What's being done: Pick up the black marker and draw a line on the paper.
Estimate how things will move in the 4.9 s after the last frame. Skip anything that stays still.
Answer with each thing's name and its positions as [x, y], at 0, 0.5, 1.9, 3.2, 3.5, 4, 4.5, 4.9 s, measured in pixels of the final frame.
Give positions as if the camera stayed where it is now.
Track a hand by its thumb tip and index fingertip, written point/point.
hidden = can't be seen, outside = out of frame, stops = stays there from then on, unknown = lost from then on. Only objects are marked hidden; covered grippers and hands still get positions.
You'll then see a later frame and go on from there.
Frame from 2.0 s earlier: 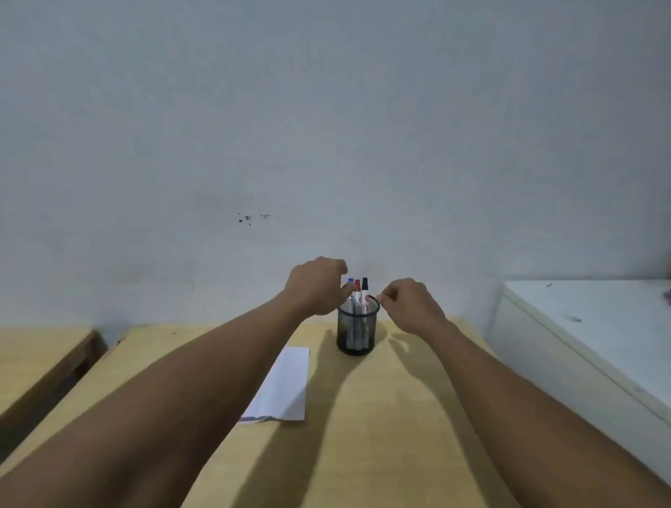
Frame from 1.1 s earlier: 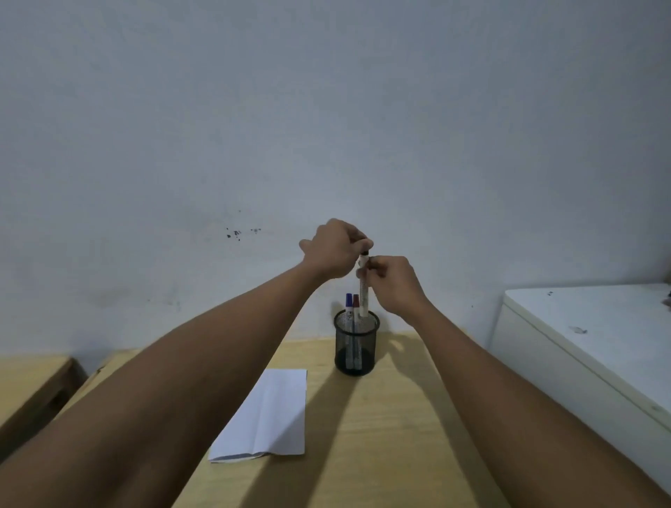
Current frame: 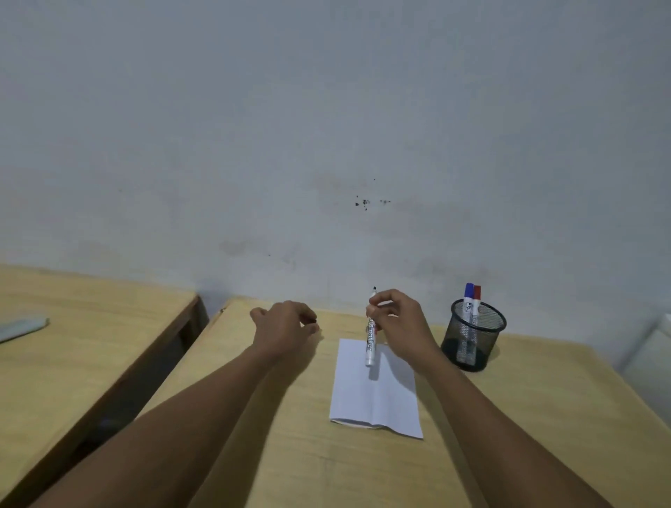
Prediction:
black marker: [371, 330] [378, 300] [370, 313] [425, 274] [496, 237] [602, 219] [526, 264] [495, 299]
black marker cap: hidden hidden [309, 333] [348, 289] [414, 255] [513, 242] [535, 233] [499, 276]
left hand: [318, 320]/[315, 317] [335, 351]/[325, 333] [343, 413]/[347, 358] [343, 290]/[347, 289] [409, 263]/[415, 258] [522, 248]/[524, 238] [545, 239]/[521, 223] [498, 277]/[478, 272]
right hand: [370, 309]/[370, 307] [359, 301]/[360, 291] [345, 320]/[346, 328] [398, 270]/[388, 287] [455, 229]/[436, 250] [551, 211]/[525, 244] [527, 252]/[532, 250] [493, 293]/[502, 262]

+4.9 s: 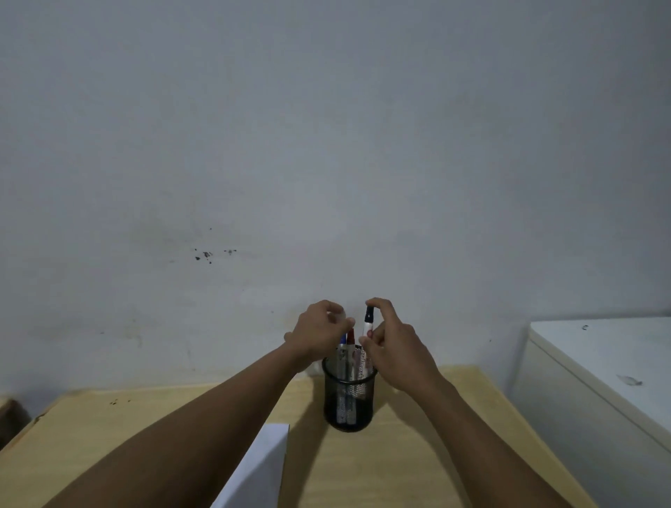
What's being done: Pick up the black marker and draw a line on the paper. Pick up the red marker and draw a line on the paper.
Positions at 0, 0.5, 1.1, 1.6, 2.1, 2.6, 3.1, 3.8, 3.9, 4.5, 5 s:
black marker: [367, 340] [352, 376] stops
red marker: [351, 377] [352, 361] [302, 264] [191, 313] [230, 370] [237, 385] [243, 393] [243, 390] [241, 390] [240, 395] [253, 378]
black marker cap: [369, 313] [351, 334] stops
red marker cap: [350, 335] [353, 318] [243, 258] [134, 299] [151, 358] [161, 397] [169, 425] stops
left hand: [360, 317]/[347, 313] [359, 304]/[358, 300] [230, 247]/[239, 247] [120, 288]/[131, 299] [145, 383]/[147, 382] [166, 413]/[171, 399] [182, 488]/[194, 451] [179, 506]/[194, 448] [179, 507]/[193, 449] [178, 506]/[194, 449] outside/[189, 448]
right hand: [361, 335]/[365, 299] [376, 325]/[367, 302] [306, 262]/[306, 254] [142, 324]/[144, 302] [197, 380]/[205, 366] [209, 382]/[214, 399] [204, 403]/[209, 412] [205, 403]/[208, 414] [204, 404]/[207, 415] [203, 411]/[206, 422] [217, 386]/[219, 399]

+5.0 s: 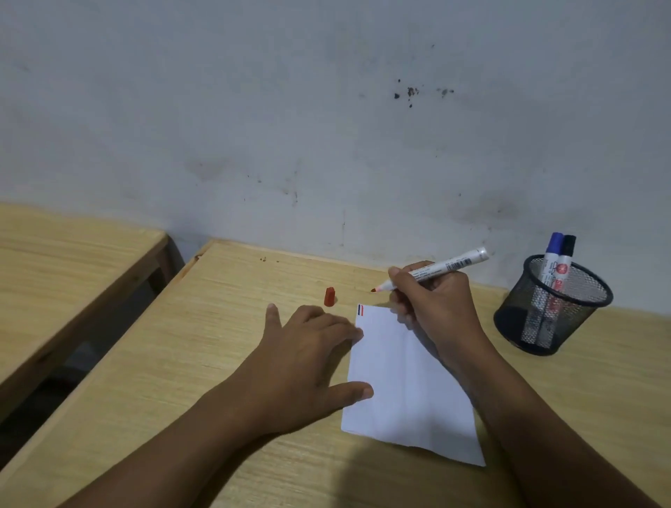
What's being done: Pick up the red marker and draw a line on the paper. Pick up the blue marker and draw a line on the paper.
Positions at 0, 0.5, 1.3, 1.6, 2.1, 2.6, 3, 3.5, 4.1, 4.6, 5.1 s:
red marker: [431, 270] [529, 254] hidden hidden outside [596, 260] [557, 296] stops
blue marker: [542, 290] [542, 290] [542, 290] [542, 290] [542, 290] [542, 290] [545, 281] outside outside [483, 257] [435, 282]
red marker cap: [329, 296] [333, 272] outside hidden outside [608, 222] [563, 245] stops
blue marker cap: [555, 243] [555, 243] [555, 243] [555, 243] [555, 243] [555, 243] [558, 228] [595, 63] [455, 58] [340, 264] [328, 294]
left hand: [376, 385]/[365, 326] [351, 277]/[348, 284] unknown
right hand: [393, 270]/[391, 284] [477, 247]/[476, 270] unknown

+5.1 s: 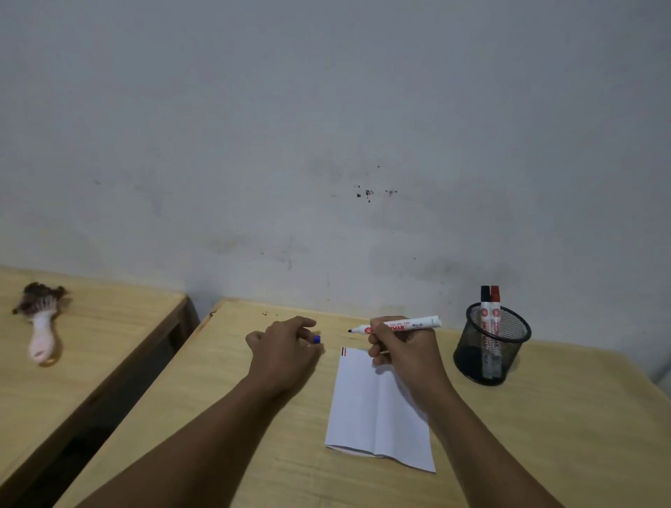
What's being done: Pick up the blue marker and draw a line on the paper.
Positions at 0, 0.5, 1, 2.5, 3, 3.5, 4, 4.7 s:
blue marker: [395, 326] [381, 324] [387, 326] [390, 322] [435, 310] [572, 256] outside [655, 260]
blue marker cap: [316, 338] [317, 341] [317, 341] [317, 341] [315, 338] [402, 260] [564, 230] [577, 236]
left hand: [319, 337]/[314, 317] [351, 405]/[347, 375] [348, 414]/[346, 368] [349, 415]/[346, 368] [321, 338]/[323, 335] [406, 273]/[402, 264] [586, 249]/[581, 223] [637, 253]/[618, 220]
right hand: [374, 321]/[368, 328] [361, 323]/[357, 334] [358, 333]/[358, 346] [362, 328]/[361, 336] [399, 313]/[397, 318] [498, 237]/[475, 263] outside/[617, 225] [571, 257]/[580, 231]

